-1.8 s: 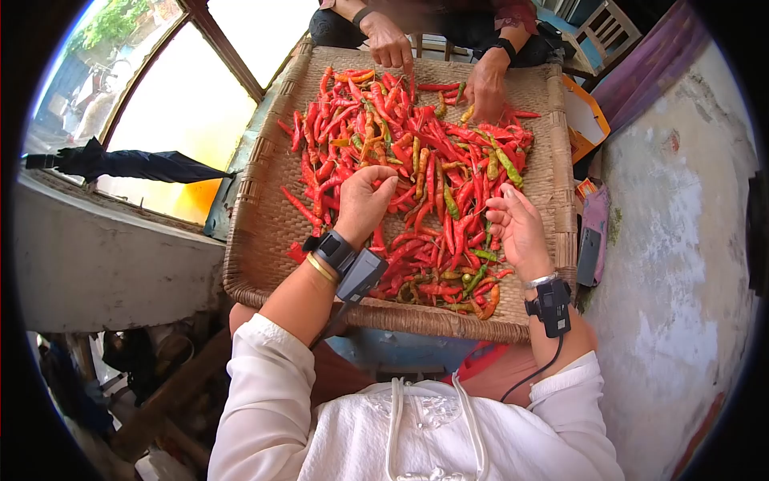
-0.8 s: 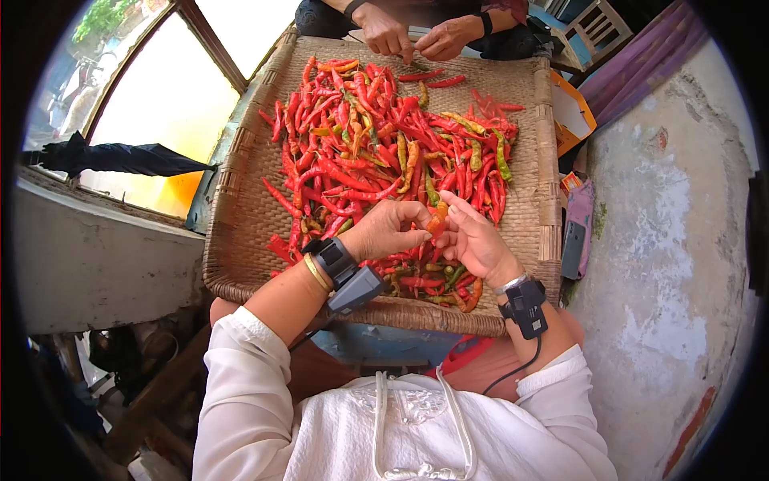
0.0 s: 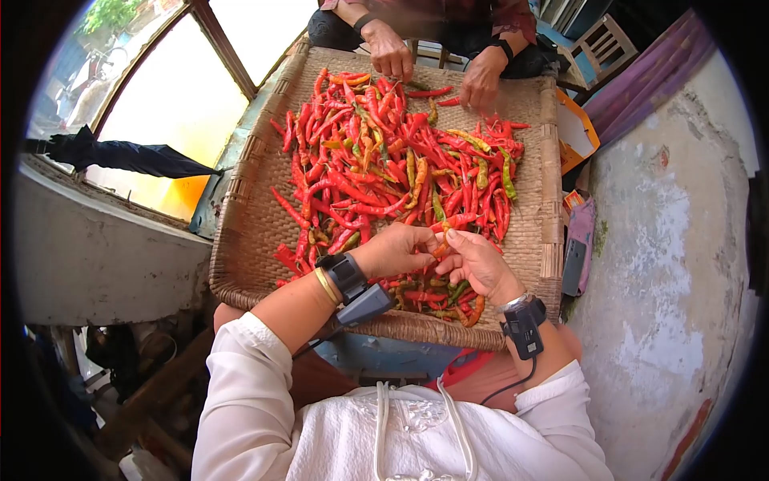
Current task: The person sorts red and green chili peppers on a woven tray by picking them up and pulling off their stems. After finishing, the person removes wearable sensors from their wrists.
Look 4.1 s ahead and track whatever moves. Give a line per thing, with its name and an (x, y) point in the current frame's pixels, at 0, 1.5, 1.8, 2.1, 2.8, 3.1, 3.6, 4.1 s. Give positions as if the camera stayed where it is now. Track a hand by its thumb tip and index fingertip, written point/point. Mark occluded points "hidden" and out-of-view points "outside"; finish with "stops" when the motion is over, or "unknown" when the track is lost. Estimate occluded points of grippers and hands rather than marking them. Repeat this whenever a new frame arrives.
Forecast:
curved yellow-orange chili pepper: hidden (485, 205) (466, 225) (489, 166) hidden hidden hidden hidden
slender red chili pepper: hidden hidden hidden (423, 237) (445, 227) (435, 234) hidden hidden
left hand: (430, 258)/(429, 253) (429, 256)/(433, 252) (416, 210)/(424, 194) (410, 200)/(420, 186) (422, 227)/(428, 214) (415, 246)/(424, 236) (427, 217)/(432, 215) (457, 247)/(463, 251)
right hand: (451, 232)/(437, 242) (477, 215)/(473, 218) (463, 234)/(455, 234) (453, 234)/(446, 216) (479, 211)/(466, 211) (447, 237)/(440, 236) (448, 254)/(444, 246) (415, 293)/(408, 251)

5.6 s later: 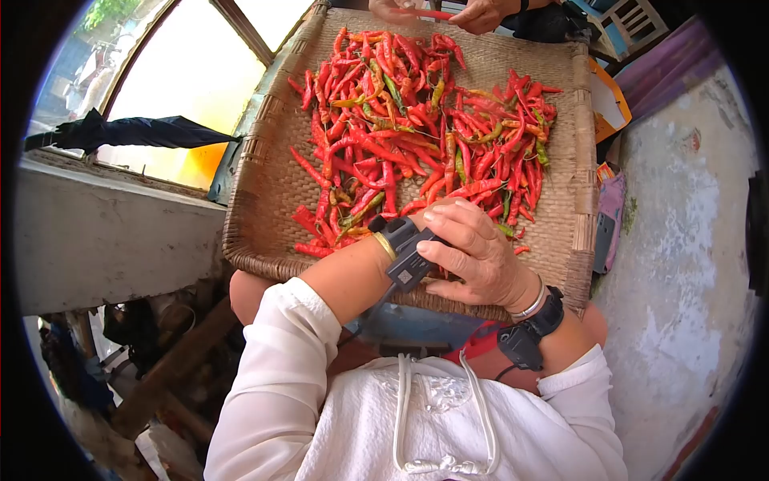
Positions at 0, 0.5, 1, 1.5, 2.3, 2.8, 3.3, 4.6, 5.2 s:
left hand: (478, 235)/(474, 233) (510, 206)/(506, 215) (372, 122)/(376, 119) (384, 179)/(386, 148) (383, 186)/(381, 182) (411, 180)/(418, 186) (384, 161)/(392, 158) (416, 201)/(408, 210) (394, 164)/(393, 178)
right hand: (442, 276)/(430, 240) (424, 283)/(418, 255) (463, 214)/(461, 204) (459, 218)/(456, 210) (400, 166)/(397, 168) (411, 132)/(423, 106) (421, 161)/(420, 137) (445, 152)/(444, 155) (437, 162)/(456, 151)

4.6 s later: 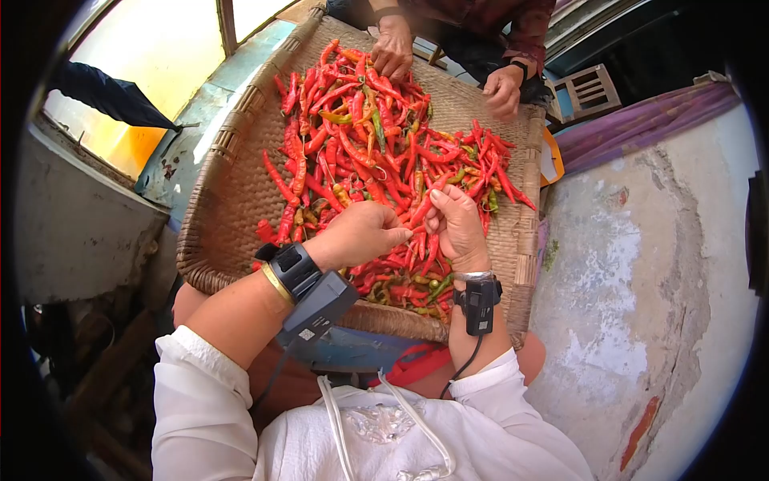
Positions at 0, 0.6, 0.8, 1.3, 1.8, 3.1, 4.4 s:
long green chili pepper: hidden hidden hidden hidden hidden (426, 199) (485, 160)
left hand: (406, 233)/(394, 241) (398, 196)/(392, 208) (397, 197)/(393, 208) (408, 237)/(399, 245) (407, 231)/(399, 238) (410, 237)/(401, 225) (401, 229)/(395, 228)
right hand: (437, 191)/(433, 194) (410, 196)/(428, 189) (422, 200)/(435, 205) (439, 199)/(434, 201) (429, 208)/(439, 207) (421, 212)/(421, 218) (474, 183)/(479, 177)

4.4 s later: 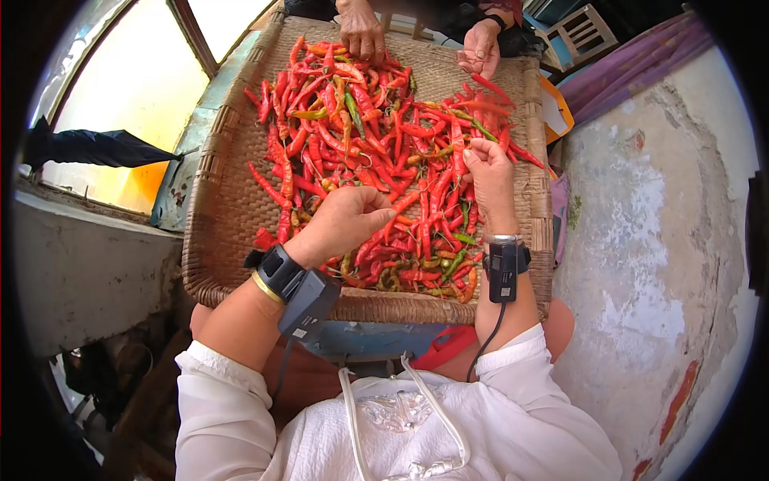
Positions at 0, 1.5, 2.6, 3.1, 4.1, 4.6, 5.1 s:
long red chili pepper: (458, 149) (439, 124) stops
left hand: (389, 214)/(384, 213) (365, 163)/(365, 167) (372, 170)/(374, 172) (378, 185)/(379, 184) (377, 170)/(377, 182) (377, 175)/(380, 180) (394, 193)/(395, 191)
right hand: (464, 150)/(469, 143) (344, 230)/(347, 213) (388, 200)/(397, 177) (397, 198)/(403, 198) (359, 213)/(364, 204) (356, 218)/(353, 211) (401, 177)/(394, 173)

